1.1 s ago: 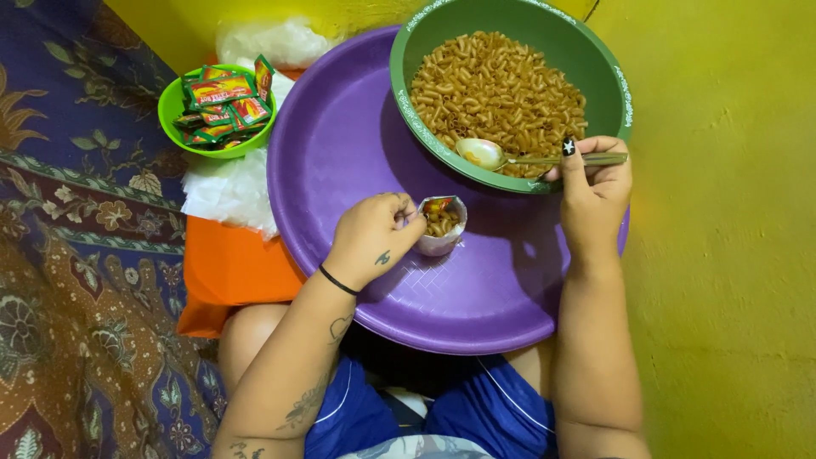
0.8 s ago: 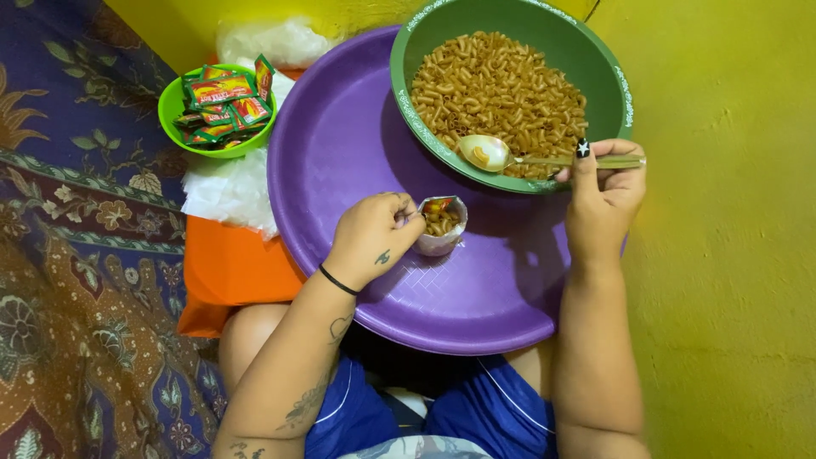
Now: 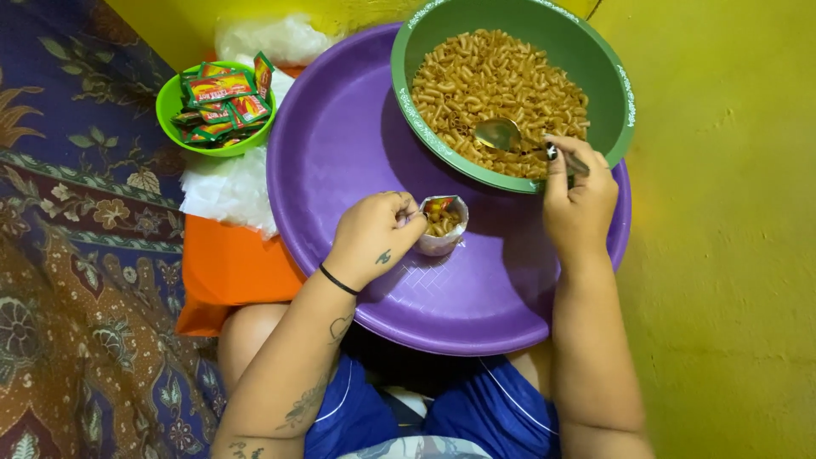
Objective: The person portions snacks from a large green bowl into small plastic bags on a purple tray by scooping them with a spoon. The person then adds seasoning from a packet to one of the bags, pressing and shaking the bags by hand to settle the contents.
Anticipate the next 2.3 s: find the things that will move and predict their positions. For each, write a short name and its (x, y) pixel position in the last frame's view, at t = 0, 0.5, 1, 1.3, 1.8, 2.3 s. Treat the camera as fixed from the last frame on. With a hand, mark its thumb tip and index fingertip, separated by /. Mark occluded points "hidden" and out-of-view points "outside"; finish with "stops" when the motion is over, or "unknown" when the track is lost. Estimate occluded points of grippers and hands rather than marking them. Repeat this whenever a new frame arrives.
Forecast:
metal spoon: (525, 145) (523, 157) (543, 161) (545, 161) (505, 188) (503, 220)
left hand: (418, 225)/(408, 237) (418, 226)/(407, 236) (418, 225)/(408, 236) (419, 227)/(408, 236) (419, 227)/(407, 235) (417, 231)/(422, 220)
right hand: (557, 156)/(547, 144) (555, 153)/(544, 152) (585, 149)/(578, 150) (592, 149)/(587, 151) (549, 197)/(540, 191) (523, 214)/(520, 230)

